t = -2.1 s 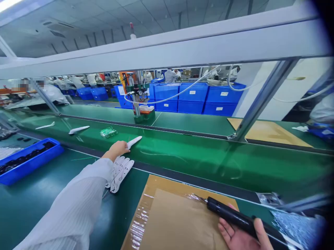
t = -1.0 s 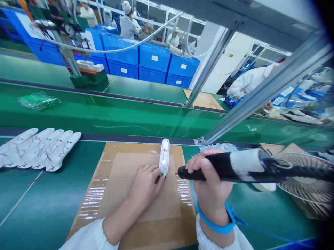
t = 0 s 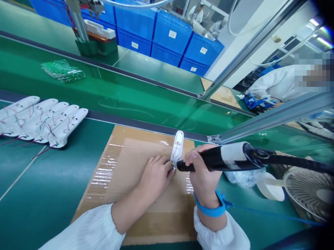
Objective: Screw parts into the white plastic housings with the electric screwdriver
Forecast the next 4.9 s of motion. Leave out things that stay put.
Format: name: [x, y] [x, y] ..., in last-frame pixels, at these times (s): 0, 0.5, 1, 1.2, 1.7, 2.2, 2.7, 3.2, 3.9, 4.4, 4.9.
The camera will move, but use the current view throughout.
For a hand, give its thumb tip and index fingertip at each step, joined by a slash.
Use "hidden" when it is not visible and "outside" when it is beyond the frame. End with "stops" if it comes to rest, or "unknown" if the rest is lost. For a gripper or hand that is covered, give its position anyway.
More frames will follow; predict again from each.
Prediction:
black electric screwdriver: [219, 158] [290, 183] [254, 165] [255, 164] [268, 185] [262, 183] [213, 167] [207, 163] [200, 153] [279, 175] [268, 173]
white plastic housing: [177, 148] [174, 149] [174, 150] [174, 150] [176, 149] [175, 151] [176, 149] [176, 148] [175, 147] [141, 138] [93, 125]
left hand: [171, 169]/[172, 171] [169, 166]/[170, 170] [171, 166]/[169, 170] [171, 165]/[169, 170] [176, 170]/[175, 171] [173, 170]/[176, 158] [168, 168]/[173, 152] [168, 168]/[173, 153] [171, 170]/[172, 157] unknown
right hand: [192, 150]/[200, 152] [247, 161]/[251, 155] [243, 151]/[249, 153] [245, 152]/[250, 153] [239, 173]/[239, 168] [229, 169]/[231, 166] [190, 158]/[194, 157] [183, 154]/[189, 156] [175, 149]/[184, 151] [266, 161]/[264, 161] [255, 160]/[253, 162]

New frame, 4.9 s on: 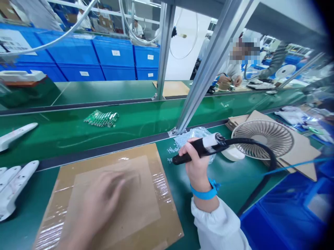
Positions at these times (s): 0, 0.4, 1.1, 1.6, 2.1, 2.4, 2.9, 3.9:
black electric screwdriver: [199, 149] [211, 148] [213, 148] [200, 151] [209, 147] [208, 151] [143, 175] [142, 164]
white plastic housing: [17, 135] [17, 135] [17, 135] [59, 131] [78, 127] [140, 163] [143, 160] [143, 159]
left hand: [131, 178]/[132, 177] [171, 163]/[173, 161] [137, 157]/[136, 153] [53, 142]/[43, 143] [79, 137]/[72, 140] [131, 180]/[130, 183] [137, 184]/[137, 188] [140, 184]/[140, 185]
right hand: [186, 142]/[190, 143] [200, 141]/[200, 142] [203, 142]/[201, 142] [217, 140]/[204, 141] [224, 143]/[206, 140] [211, 143]/[200, 142] [126, 170]/[132, 169] [124, 162]/[132, 165]

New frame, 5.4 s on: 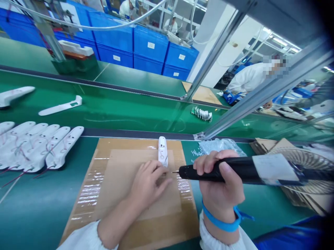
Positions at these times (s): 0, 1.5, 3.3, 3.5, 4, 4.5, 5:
black electric screwdriver: [237, 170] [197, 167] [205, 156] [181, 151] stops
white plastic housing: [65, 147] [65, 147] [65, 147] [65, 147] [65, 147] [67, 138] [91, 108]
white plastic housing: [163, 151] [164, 152] [120, 147] [72, 147] [73, 147] [79, 142] [102, 107]
bunch of white plastic housings: [40, 147] [40, 147] [40, 147] [40, 147] [46, 145] [51, 144] [72, 111]
left hand: [167, 174]/[167, 173] [160, 171]/[162, 157] [121, 165]/[123, 151] [73, 162]/[76, 157] unknown
right hand: [221, 162]/[219, 161] [172, 158]/[176, 159] [208, 148]/[189, 146] [185, 142]/[171, 148] [185, 143]/[172, 147] [185, 142]/[171, 147] [181, 143]/[171, 148]

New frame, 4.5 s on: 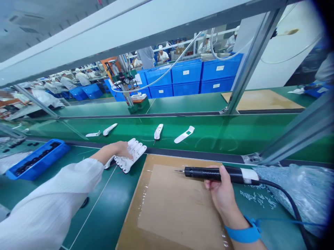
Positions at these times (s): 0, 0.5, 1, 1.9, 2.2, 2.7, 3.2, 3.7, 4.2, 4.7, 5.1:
black electric screwdriver: [222, 175] [224, 176] [223, 175] [223, 176] [244, 179] outside outside outside outside outside outside
white plastic housing: [131, 153] [146, 129] [239, 140] stops
white plastic housing: [136, 156] [151, 129] [247, 140] stops
white plastic housing: [158, 131] [158, 131] [158, 131] [158, 131] [158, 131] [201, 133] [192, 172] stops
bunch of white plastic housings: [125, 156] [140, 130] [228, 141] stops
bunch of white plastic housings: [109, 162] [109, 162] [119, 153] [140, 134] [156, 135] [156, 135] [156, 135] [161, 135] [211, 140] stops
left hand: [131, 158]/[129, 149] [138, 134]/[145, 136] unknown
right hand: [220, 164]/[208, 168] [219, 165]/[209, 170] [218, 164]/[208, 168] [220, 166]/[209, 169] [244, 169]/[225, 165] outside [316, 183]/[332, 192] outside outside outside outside

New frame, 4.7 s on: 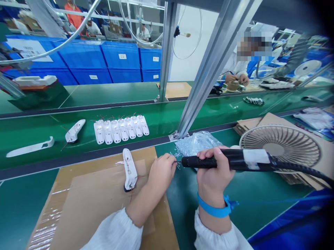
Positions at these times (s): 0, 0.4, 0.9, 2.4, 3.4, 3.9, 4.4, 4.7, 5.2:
black electric screwdriver: [227, 160] [227, 160] [228, 158] [209, 166] [135, 188] [133, 188] [135, 180] [136, 172] [125, 173]
white plastic housing: [129, 169] [129, 169] [129, 169] [129, 169] [138, 164] stops
white plastic housing: [75, 131] [75, 131] [75, 131] [18, 184] [37, 180] stops
left hand: [173, 163]/[175, 165] [173, 164]/[172, 166] [174, 168]/[173, 166] [59, 193]/[53, 194] [136, 189]/[135, 184] [136, 189]/[134, 185] [136, 189]/[134, 185] [136, 190]/[134, 186] [133, 187]/[131, 186]
right hand: [215, 148]/[218, 152] [214, 149]/[216, 151] [219, 147]/[220, 151] [204, 154]/[208, 156] [119, 178]/[123, 179] [119, 179]/[121, 180] [119, 174]/[124, 175] [119, 170]/[126, 173] [107, 176]/[118, 171]

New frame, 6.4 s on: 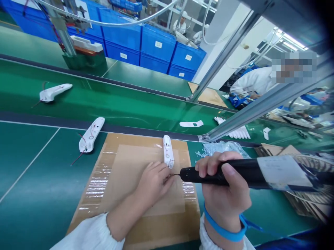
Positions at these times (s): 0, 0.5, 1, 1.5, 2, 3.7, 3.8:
black electric screwdriver: [243, 173] [239, 172] [222, 158] [198, 156] [198, 156] hidden [260, 175]
white plastic housing: [168, 151] [168, 151] [171, 151] [172, 149] [171, 150] hidden [91, 132]
white plastic housing: [55, 92] [55, 92] [55, 92] [55, 92] [55, 92] [55, 92] [151, 104]
left hand: [173, 174]/[171, 178] [173, 173]/[169, 175] [165, 170]/[166, 154] [166, 170]/[167, 157] [166, 169]/[167, 158] [118, 118]/[111, 114] [133, 116]/[125, 114]
right hand: [223, 163]/[220, 163] [219, 160]/[217, 161] [197, 147]/[201, 149] [176, 149]/[181, 152] [177, 149]/[182, 152] unknown

